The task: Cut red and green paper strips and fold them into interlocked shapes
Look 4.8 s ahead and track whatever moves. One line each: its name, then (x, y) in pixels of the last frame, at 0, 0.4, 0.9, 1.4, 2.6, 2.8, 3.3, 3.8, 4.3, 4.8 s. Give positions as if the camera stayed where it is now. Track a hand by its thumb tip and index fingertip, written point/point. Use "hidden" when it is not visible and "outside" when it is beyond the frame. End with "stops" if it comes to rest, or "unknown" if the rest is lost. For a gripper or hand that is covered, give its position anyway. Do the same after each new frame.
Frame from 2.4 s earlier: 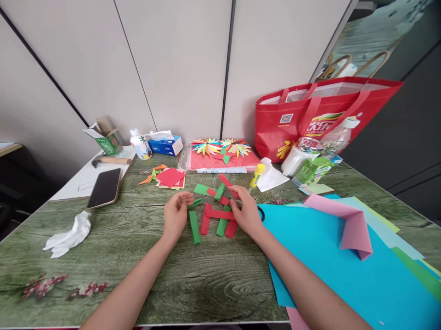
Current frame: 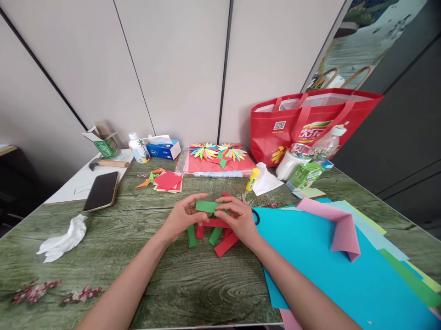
red folded paper strip: (224, 199) (233, 199) (232, 199) (233, 199) (232, 199) (231, 198) (227, 196) (220, 203) (212, 210) (214, 214)
green folded paper strip: (208, 207) (211, 210) (213, 210) (213, 212) (213, 217) (212, 215) (212, 214) (230, 197) (213, 204) (220, 197)
left hand: (210, 216)/(210, 198) (209, 211)/(207, 202) (210, 211)/(209, 206) (211, 210)/(208, 210) (215, 218)/(213, 216) (213, 216)/(214, 214) (212, 215)/(212, 212) (205, 209)/(205, 206) (211, 214)/(208, 200) (213, 216)/(210, 214)
right hand: (216, 214)/(215, 211) (211, 220)/(212, 206) (214, 215)/(213, 208) (214, 215)/(214, 213) (213, 222)/(211, 216) (217, 218)/(212, 214) (219, 212)/(215, 210) (238, 198)/(238, 202) (221, 210)/(222, 204) (226, 203)/(225, 199)

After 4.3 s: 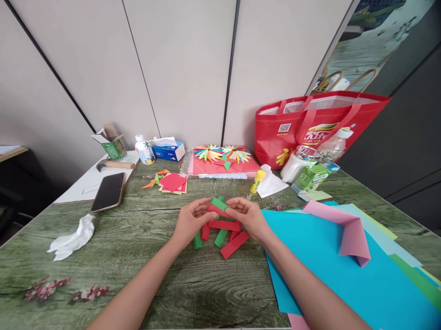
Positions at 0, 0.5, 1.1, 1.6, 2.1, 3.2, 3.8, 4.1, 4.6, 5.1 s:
green folded paper strip: (220, 204) (226, 198) (219, 201) (220, 200) (219, 203) (218, 205) (220, 201) (219, 201) (215, 215) (218, 211)
left hand: (217, 214)/(213, 201) (219, 217)/(216, 214) (218, 216)/(216, 212) (219, 215)/(214, 211) (219, 216)/(218, 212) (217, 216)/(217, 214) (215, 216)/(216, 211) (213, 214)/(214, 210) (220, 220)/(217, 215) (215, 215)/(215, 206)
right hand: (227, 210)/(227, 205) (232, 204)/(231, 200) (221, 217)/(220, 212) (220, 217)/(220, 211) (221, 217)/(221, 213) (225, 216)/(222, 213) (227, 216)/(224, 211) (231, 215)/(226, 207) (221, 214)/(222, 216) (223, 215)/(221, 208)

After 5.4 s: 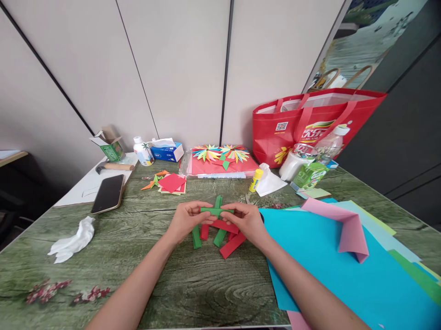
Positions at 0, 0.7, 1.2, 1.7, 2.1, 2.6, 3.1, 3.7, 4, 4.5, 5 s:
green folded paper strip: (216, 212) (237, 189) (236, 192) (236, 200) stops
green folded paper strip: hidden (200, 210) (198, 204) (195, 207) (194, 205) (212, 211) (216, 218) (207, 217) (207, 219) (213, 220) (215, 218)
red folded paper strip: (233, 245) (233, 245) (233, 245) (233, 245) (220, 245) stops
left hand: (213, 215)/(214, 207) (194, 209)/(192, 196) (191, 206)/(195, 207) (190, 210)/(195, 207) (189, 211)/(193, 207) (213, 214)/(211, 219) (216, 217)/(217, 225) (212, 214)/(211, 214) (218, 223)/(214, 221) (218, 222)/(217, 221) (217, 219)/(216, 217)
right hand: (221, 215)/(220, 211) (244, 193)/(245, 191) (248, 198)/(245, 193) (211, 246)/(208, 213) (211, 227)/(206, 215) (219, 212)/(216, 203) (222, 210)/(219, 207) (223, 215)/(215, 215) (217, 227)/(212, 225) (216, 230)/(218, 229) (218, 222)/(219, 216)

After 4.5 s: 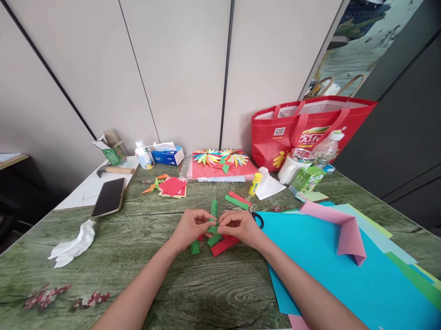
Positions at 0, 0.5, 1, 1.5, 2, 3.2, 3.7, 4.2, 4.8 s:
green folded paper strip: (214, 223) (216, 220) (216, 219) (216, 218) (217, 218) (217, 217) (218, 216) (210, 212) (211, 228)
red folded paper strip: (220, 229) (220, 229) (220, 229) (220, 229) (220, 229) (220, 229) (220, 229) (219, 227) (221, 211)
left hand: (219, 224)/(218, 223) (219, 221)/(217, 220) (218, 220)/(217, 218) (217, 219)/(217, 219) (218, 219)/(216, 218) (215, 217)/(215, 217) (215, 216)/(214, 216) (207, 207)/(206, 204) (215, 221)/(215, 222)
right hand: (218, 232)/(219, 231) (219, 224)/(220, 219) (220, 221)/(218, 218) (221, 221)/(218, 220) (221, 220)/(219, 220) (221, 218)/(224, 217) (220, 218)/(224, 218) (218, 231)/(218, 220) (227, 211)/(226, 208)

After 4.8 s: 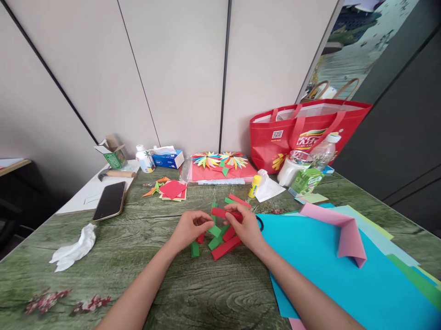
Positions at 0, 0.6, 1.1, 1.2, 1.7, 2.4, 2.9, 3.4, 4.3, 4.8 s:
red folded paper strip: (220, 213) (208, 221) (211, 220) (213, 222) (219, 218) (217, 219) stops
left hand: (215, 223)/(215, 224) (208, 211)/(203, 211) (217, 228)/(212, 225) (217, 231)/(214, 228) (218, 226)/(220, 220) (215, 220)/(213, 217) (215, 219)/(214, 219) (215, 221)/(214, 216) (215, 220)/(214, 221) (217, 225)/(215, 212)
right hand: (227, 213)/(225, 210) (221, 227)/(206, 226) (216, 231)/(214, 230) (216, 230)/(215, 229) (220, 222)/(221, 215) (221, 220)/(222, 216) (221, 221)/(219, 218) (222, 220)/(221, 218) (222, 220)/(221, 220) (222, 220)/(222, 222)

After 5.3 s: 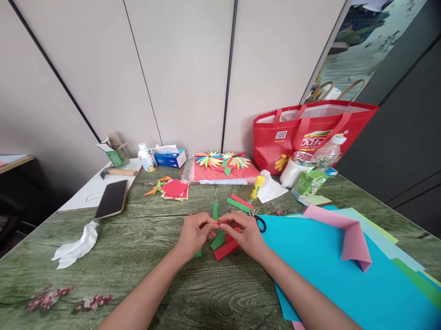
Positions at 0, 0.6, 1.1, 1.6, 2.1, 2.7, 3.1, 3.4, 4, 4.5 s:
red folded paper strip: (218, 222) (210, 216) (192, 234) hidden hidden (182, 229) stops
green folded paper strip: (218, 240) (218, 240) (217, 221) (215, 218) (213, 219) (217, 221) (220, 220) stops
left hand: (219, 225)/(219, 231) (209, 214)/(208, 219) (199, 209)/(203, 211) (213, 215)/(213, 222) (215, 216)/(209, 210) (221, 231)/(215, 221) (221, 223)/(222, 231) (220, 226)/(223, 227) (221, 224)/(225, 223) (220, 223)/(222, 222)
right hand: (222, 226)/(219, 226) (219, 231)/(217, 220) (221, 228)/(223, 228) (221, 224)/(221, 216) (222, 230)/(211, 225) (219, 228)/(223, 229) (221, 225)/(222, 218) (222, 222)/(224, 223) stops

